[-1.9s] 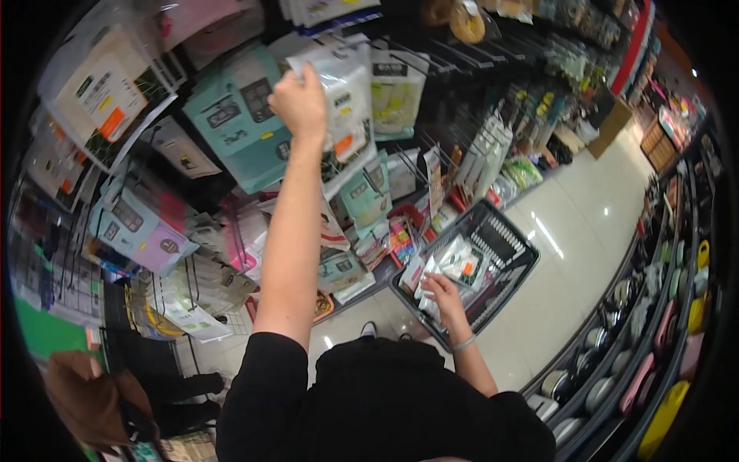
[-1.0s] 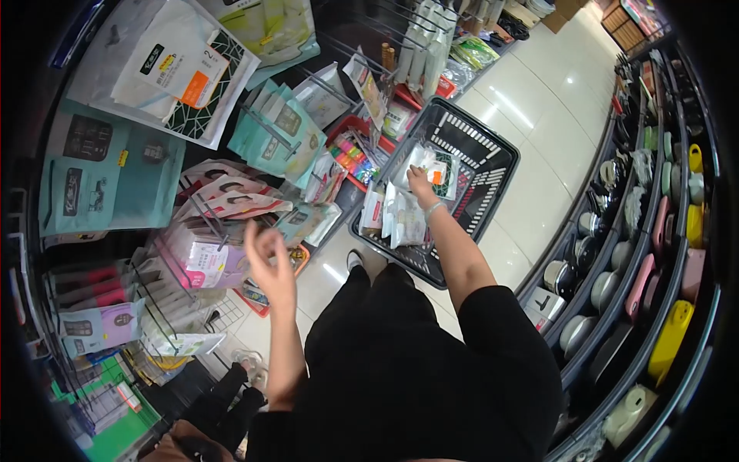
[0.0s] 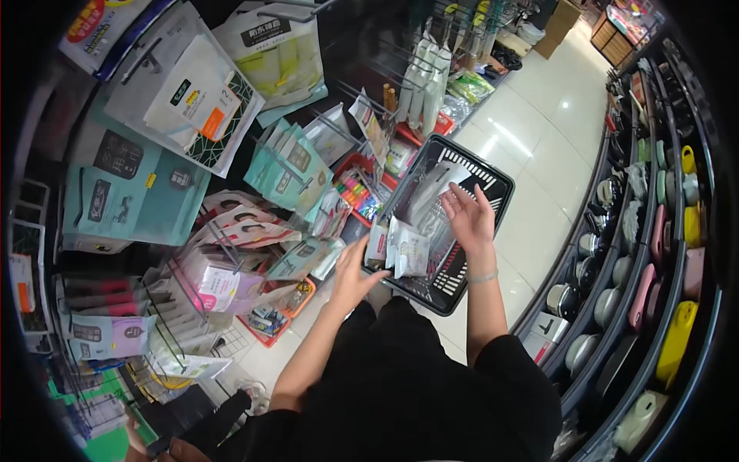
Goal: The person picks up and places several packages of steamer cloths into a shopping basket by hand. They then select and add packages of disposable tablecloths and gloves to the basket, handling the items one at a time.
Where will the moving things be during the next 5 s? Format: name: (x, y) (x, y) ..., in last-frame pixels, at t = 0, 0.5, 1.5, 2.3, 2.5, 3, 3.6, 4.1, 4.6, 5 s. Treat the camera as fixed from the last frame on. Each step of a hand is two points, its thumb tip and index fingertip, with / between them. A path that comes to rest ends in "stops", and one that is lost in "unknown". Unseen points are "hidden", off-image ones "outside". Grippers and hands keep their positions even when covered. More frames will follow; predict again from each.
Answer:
white cloth package with orange label (3-pack): (432, 194) (355, 202) (201, 136) (202, 110) stops
small white plastic packet: (411, 251) (411, 251) (411, 251) (407, 256) (406, 256) (410, 256) (379, 217) (358, 199) (365, 170) (359, 165)
left hand: (382, 266)/(367, 238) (293, 171)/(293, 168) (117, 103)/(124, 109) (190, 187)/(151, 197) (276, 250)/(256, 240) (378, 294)/(364, 268) (338, 238)/(343, 218) (345, 184)/(343, 180) (346, 149)/(342, 155) (337, 145)/(337, 154)
right hand: (476, 187)/(451, 186) (454, 235)/(437, 177) (394, 283)/(382, 253) (412, 252)/(413, 243) (408, 244)/(401, 233) (423, 248)/(421, 243) (444, 234)/(447, 209) (453, 278)/(485, 262) stops

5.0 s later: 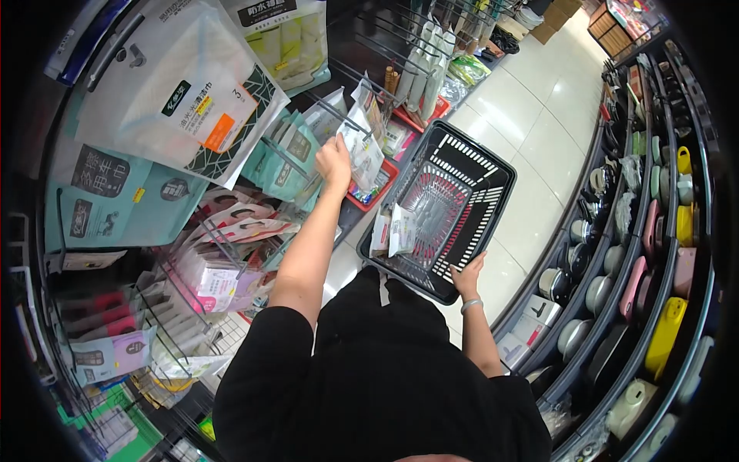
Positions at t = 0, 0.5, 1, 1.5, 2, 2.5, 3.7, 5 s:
small white plastic packet: (361, 152) (340, 131) (340, 131) (340, 131) (340, 131) (340, 131) (340, 131) hidden
small white plastic packet: (402, 231) (402, 231) (404, 227) (429, 216) (376, 183) (453, 238) (466, 240) (430, 239)
small packet with red and white header: (380, 233) (380, 233) (380, 233) (380, 233) (380, 233) hidden (367, 209) (347, 145)
left hand: (341, 133)/(339, 143) (359, 170)/(336, 156) (398, 243)/(392, 241) (414, 214)/(413, 212) (356, 210)/(359, 199) (437, 249)/(433, 230) (344, 216)/(344, 204) (387, 222)/(382, 196)
right hand: (452, 266)/(487, 251) (452, 266)/(488, 251) (452, 266)/(489, 250) (454, 269)/(491, 253) (456, 270)/(489, 252) (466, 250)/(473, 226) (476, 255)/(484, 246) (443, 249)/(452, 236)

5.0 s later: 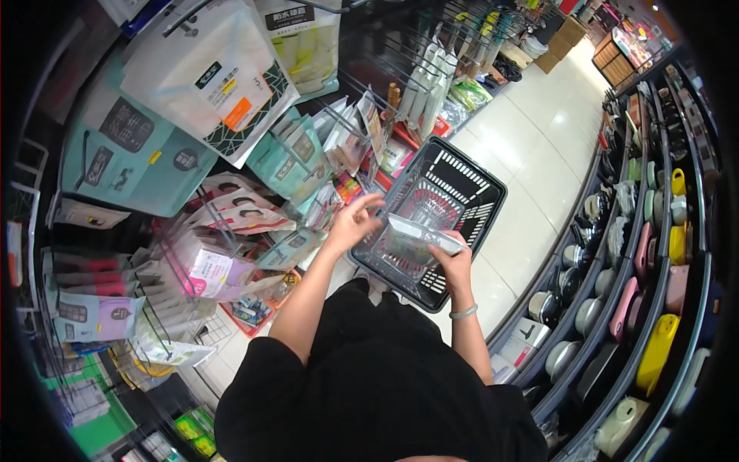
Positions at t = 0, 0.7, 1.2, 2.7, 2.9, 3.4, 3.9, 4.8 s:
small white plastic packet: (418, 240) (359, 178) (363, 175) (355, 146) stops
black shopping basket: (430, 222) (429, 226) (429, 224) (427, 232) (424, 234) (422, 236) (424, 235) (390, 279)
red plastic stool: hidden hidden hidden (406, 265) (402, 264) (390, 268) (397, 264) (377, 292)
left hand: (377, 216)/(375, 193) (346, 170)/(343, 169) (346, 148)/(341, 156) (302, 312)/(288, 309) (306, 317)/(293, 306) (278, 374)/(277, 371) (280, 374)/(279, 375) (285, 359)/(283, 354)
right hand: (430, 248)/(438, 236) (438, 256)/(461, 238) (445, 288)/(469, 271) (433, 296)/(462, 285) (403, 308)/(420, 290) (397, 317)/(412, 293) (397, 309)/(412, 297) (366, 359)/(366, 347)

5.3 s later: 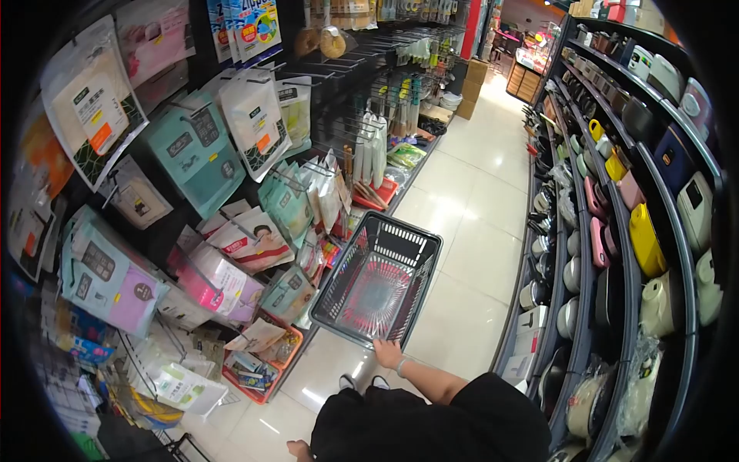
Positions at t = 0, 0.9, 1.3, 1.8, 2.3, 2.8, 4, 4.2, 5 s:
black shopping basket: (376, 281) (371, 293) (364, 298) (352, 313) (334, 361) (340, 356) (337, 355) (327, 363) (318, 365)
red plastic stool: (374, 296) (357, 326) (356, 325) (341, 340) (334, 363) (341, 362) (340, 362) (326, 375) (311, 384)
left hand: (294, 443)/(289, 440) (264, 440)/(261, 436) (274, 451)/(274, 451) (268, 456)/(268, 454) (272, 450)/(270, 446) (263, 446)/(260, 442) (143, 397)/(129, 389) (144, 391)/(130, 380) (145, 388)/(144, 388)
right hand: (374, 353)/(376, 345) (361, 374)/(375, 346) (365, 366)/(372, 346) (365, 377)/(361, 364) (357, 395)/(374, 382) (366, 397)/(386, 374) (363, 395)/(389, 376) (351, 398)/(377, 387) (245, 424)/(244, 409)

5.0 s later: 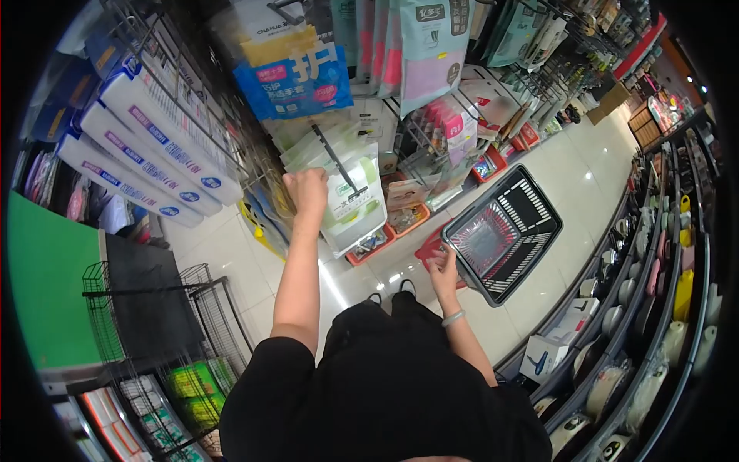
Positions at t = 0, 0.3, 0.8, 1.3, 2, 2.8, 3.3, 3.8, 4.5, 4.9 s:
bunch of green and white disposable tablecloth packs: (351, 206) (358, 212) (385, 228) (467, 233) (519, 223) (520, 212) stops
bunch of green and white disposable tablecloth packs: (331, 165) (331, 165) (331, 165) (331, 165) (331, 165) (331, 165) (331, 165) (334, 163) (358, 197) (372, 206)
left hand: (325, 180)/(322, 179) (337, 196)/(335, 195) (375, 231)/(380, 225) (447, 203)/(455, 187) (421, 248)/(422, 242) (376, 232)/(376, 225) (313, 181)/(308, 156) (316, 153)/(303, 132) (340, 181)/(336, 180) (354, 210)/(354, 210)
right hand: (432, 262)/(444, 243) (417, 232)/(420, 214) (410, 230)/(405, 213) (520, 216)/(517, 211) (546, 211)/(547, 210) (546, 215)/(561, 210) (478, 245)/(478, 239) (468, 259)/(471, 251) (462, 272)/(465, 263) (441, 265)/(447, 249)

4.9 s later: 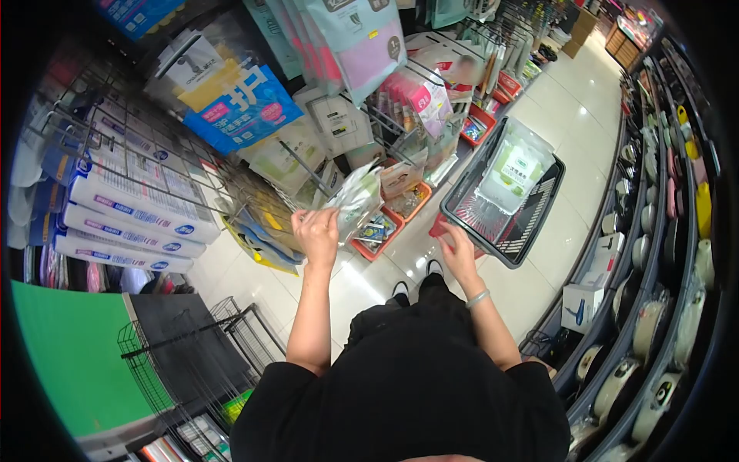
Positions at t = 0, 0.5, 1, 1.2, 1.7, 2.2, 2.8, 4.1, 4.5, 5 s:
bunch of green and white disposable tablecloth packs: (354, 202) (426, 252) (524, 185) (523, 182) (510, 177) (501, 188) (506, 192) (506, 192) (506, 192) hidden
bunch of green and white disposable tablecloth packs: (289, 158) (289, 158) (289, 158) (289, 158) (289, 158) (289, 158) (286, 157) (437, 228) (521, 189) (501, 196)
left hand: (335, 212)/(334, 212) (411, 213)/(415, 210) (503, 170)/(506, 158) (474, 187)/(474, 178) (384, 233)/(382, 233) (295, 175)/(282, 161) (266, 140)/(254, 141) (426, 208)/(428, 200) (459, 198)/(458, 182) (358, 175)/(344, 156)
right hand: (442, 242)/(443, 224) (434, 217)/(434, 205) (559, 171)/(558, 169) (549, 165)/(548, 164) (530, 160)/(537, 153) (483, 208)/(488, 191) (491, 239)/(495, 225) (463, 219)/(464, 204) (548, 194)/(550, 190) (516, 176)/(531, 173)

